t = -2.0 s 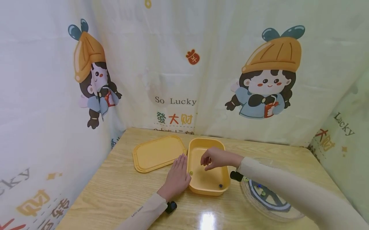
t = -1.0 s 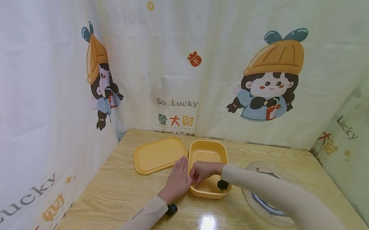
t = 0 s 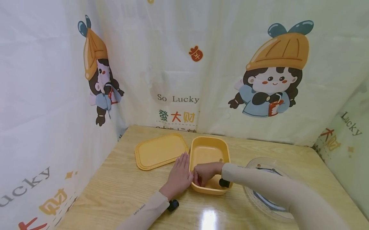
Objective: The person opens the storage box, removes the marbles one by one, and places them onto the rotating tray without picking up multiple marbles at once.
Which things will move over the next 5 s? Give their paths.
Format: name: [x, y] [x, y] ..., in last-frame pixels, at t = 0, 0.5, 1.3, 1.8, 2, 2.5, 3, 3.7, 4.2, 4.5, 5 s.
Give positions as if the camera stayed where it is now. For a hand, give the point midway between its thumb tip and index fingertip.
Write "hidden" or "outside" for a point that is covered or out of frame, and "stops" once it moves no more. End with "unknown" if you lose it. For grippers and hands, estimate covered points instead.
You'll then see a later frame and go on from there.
yellow glass marble: hidden hidden hidden [196, 166] [198, 161] [216, 157] [255, 156] [288, 184] [285, 193] [283, 195] [283, 195]
right hand: [200, 190] [199, 183] [194, 175] [195, 169] [197, 164] [215, 160] [257, 160] [291, 188] [290, 200] [288, 203] [287, 202]

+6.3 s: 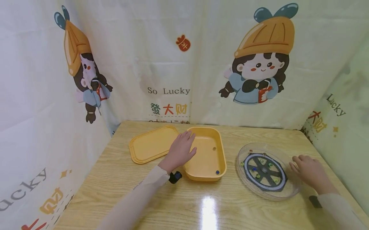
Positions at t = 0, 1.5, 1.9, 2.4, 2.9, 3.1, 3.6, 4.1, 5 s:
amber glass marble: [214, 148] hidden hidden hidden [219, 140] [228, 138] [250, 145] hidden hidden
left hand: [196, 142] [215, 150] [216, 151] [216, 151] [221, 142] [230, 140] [252, 147] [255, 155] [250, 160]

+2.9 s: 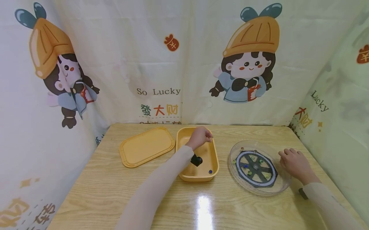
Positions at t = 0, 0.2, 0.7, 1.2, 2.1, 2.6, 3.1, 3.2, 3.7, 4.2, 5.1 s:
amber glass marble: [211, 139] [220, 137] [241, 143] hidden hidden hidden hidden hidden hidden hidden hidden
left hand: [213, 141] [222, 138] [243, 145] [246, 153] [242, 158] [243, 158] [244, 151] [243, 150] [226, 156] [215, 169] [208, 175]

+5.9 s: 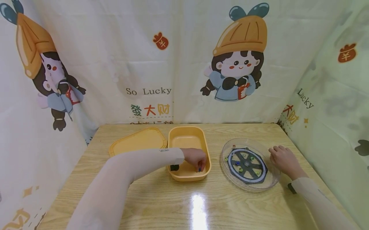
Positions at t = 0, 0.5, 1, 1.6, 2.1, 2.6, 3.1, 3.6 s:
dark blue glass marble: [200, 169] [201, 164] [216, 148] [237, 150] [245, 156] [251, 166] [250, 170] [251, 170]
left hand: [199, 173] [202, 167] [218, 152] [239, 152] [245, 158] [253, 168] stops

